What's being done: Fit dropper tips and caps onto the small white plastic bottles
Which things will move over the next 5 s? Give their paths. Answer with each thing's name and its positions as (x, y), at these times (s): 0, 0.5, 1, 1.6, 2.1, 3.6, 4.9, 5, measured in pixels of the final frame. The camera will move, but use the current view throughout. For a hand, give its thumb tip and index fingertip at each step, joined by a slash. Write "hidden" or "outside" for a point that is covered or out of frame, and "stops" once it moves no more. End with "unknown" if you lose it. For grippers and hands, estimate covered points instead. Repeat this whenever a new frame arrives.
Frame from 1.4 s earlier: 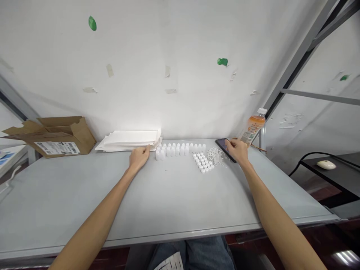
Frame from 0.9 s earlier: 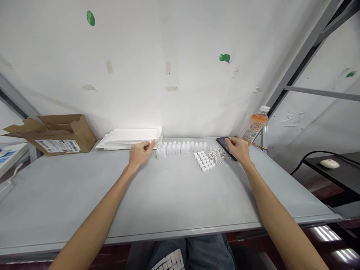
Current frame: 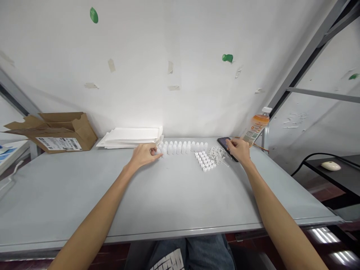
small white plastic bottle: (159, 151) (164, 156) (174, 165) (177, 169) stops
left hand: (161, 154)/(154, 154) (170, 160)/(166, 158) (181, 169)/(176, 164) (182, 178)/(180, 169) (181, 175)/(177, 174) stops
right hand: (227, 141)/(227, 147) (225, 140)/(226, 148) (214, 150)/(217, 153) (214, 154)/(215, 156) (215, 154)/(214, 156) (215, 158)/(220, 159) (224, 149)/(223, 149) (224, 149)/(223, 149)

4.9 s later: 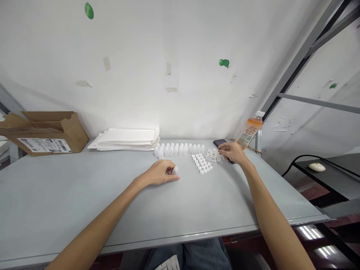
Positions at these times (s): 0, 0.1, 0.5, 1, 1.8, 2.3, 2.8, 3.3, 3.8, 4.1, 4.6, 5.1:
small white plastic bottle: (175, 171) (176, 171) (175, 171) (176, 170) (176, 170) (176, 170) (171, 162) (171, 164) (168, 161) stops
white dropper tip with tether: hidden hidden hidden (223, 152) (222, 148) (221, 149) (214, 148) (184, 168) (180, 164) stops
white dropper tip with tether: hidden hidden hidden hidden (218, 143) (217, 144) (212, 140) (184, 161) (189, 160) (208, 140) (217, 148) (217, 148)
left hand: (179, 178)/(172, 178) (179, 178)/(172, 177) (179, 179)/(172, 177) (180, 176)/(170, 177) (180, 177)/(169, 176) (180, 177)/(169, 176) (176, 167)/(173, 171) (186, 169)/(184, 168) (182, 164)/(179, 167) stops
right hand: (220, 151)/(219, 151) (220, 151)/(219, 151) (218, 150)/(219, 152) (219, 146)/(221, 149) (220, 142)/(223, 144) (219, 144)/(222, 145) (213, 142)/(213, 143) (184, 159)/(183, 159) (189, 153)/(188, 153) (210, 143)/(209, 143) (217, 149)/(216, 150) (218, 145)/(217, 148)

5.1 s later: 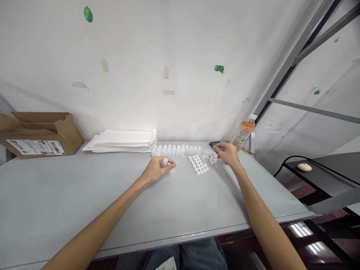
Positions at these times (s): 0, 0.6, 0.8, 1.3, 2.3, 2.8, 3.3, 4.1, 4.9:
small white plastic bottle: (164, 162) (158, 157) (158, 159) (163, 154) (170, 159) (170, 158) (170, 159) (169, 162) (169, 158)
white dropper tip with tether: (174, 166) (172, 160) (171, 162) (177, 154) (177, 155) (176, 156) (176, 156) (174, 159) (175, 156)
left hand: (177, 164)/(174, 167) (175, 159)/(173, 161) (175, 159)/(172, 160) (172, 154)/(169, 151) (176, 159)/(176, 157) (177, 160)/(175, 154) (178, 162)/(174, 157) (177, 165)/(170, 160) (176, 159)/(174, 154)
right hand: (214, 147)/(213, 150) (174, 161)/(172, 165) (170, 164)/(169, 165) (177, 154)/(179, 157) (177, 154)/(177, 157) (176, 157)/(175, 160) (176, 158)/(174, 162) (173, 161)/(172, 165) (174, 155)/(175, 161)

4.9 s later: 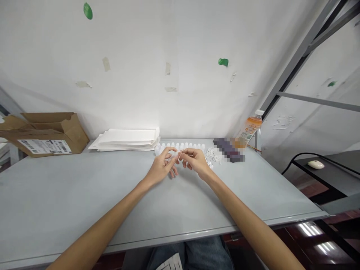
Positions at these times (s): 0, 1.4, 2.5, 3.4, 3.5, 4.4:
small white plastic bottle: (173, 156) (167, 162) (166, 157) (167, 163) (167, 163) hidden
white dropper tip with tether: (179, 154) (174, 157) (174, 156) (171, 161) stops
left hand: (180, 157)/(177, 152) (173, 153)/(169, 158) (173, 152)/(170, 157) (171, 154)/(167, 163) (170, 154)/(167, 163) (170, 156)/(167, 167)
right hand: (178, 153)/(179, 158) (178, 159)/(175, 162) (178, 159)/(175, 160) (175, 162)/(171, 163) (176, 162)/(171, 165) (176, 163)/(171, 166)

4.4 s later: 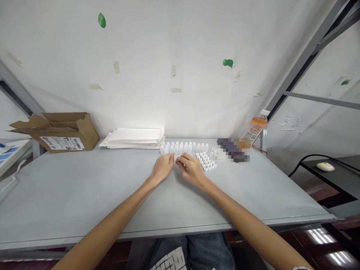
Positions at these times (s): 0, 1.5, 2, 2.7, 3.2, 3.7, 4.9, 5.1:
small white plastic bottle: hidden (174, 153) (174, 156) (172, 158) (171, 157) (171, 159) (177, 160) (177, 159)
white dropper tip with tether: (175, 159) (180, 151) (179, 152) (178, 152) (177, 153) (176, 156) (181, 155) (181, 156)
left hand: (174, 155)/(172, 164) (181, 152)/(178, 152) (177, 149)/(179, 152) (177, 150)/(175, 154) (177, 150)/(174, 155) (176, 152)/(174, 156) (182, 162)/(183, 157) (182, 161)/(184, 156)
right hand: (180, 161)/(175, 164) (181, 153)/(180, 153) (183, 154)/(178, 152) (181, 154)/(178, 158) (180, 154)/(176, 156) (178, 158)/(175, 159) (184, 160)/(179, 160) (184, 160)/(179, 158)

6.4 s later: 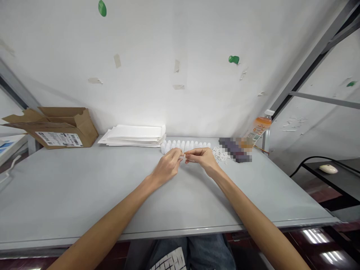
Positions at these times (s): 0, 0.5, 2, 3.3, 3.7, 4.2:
left hand: (180, 158)/(184, 158) (183, 154)/(182, 149) (182, 157)/(181, 153) (184, 152)/(185, 148) (183, 153)/(185, 156) (183, 151)/(182, 155)
right hand: (185, 156)/(184, 155) (187, 154)/(186, 150) (185, 154)/(185, 153) (191, 145)/(187, 149) (187, 151)/(184, 152) (183, 156)/(182, 159)

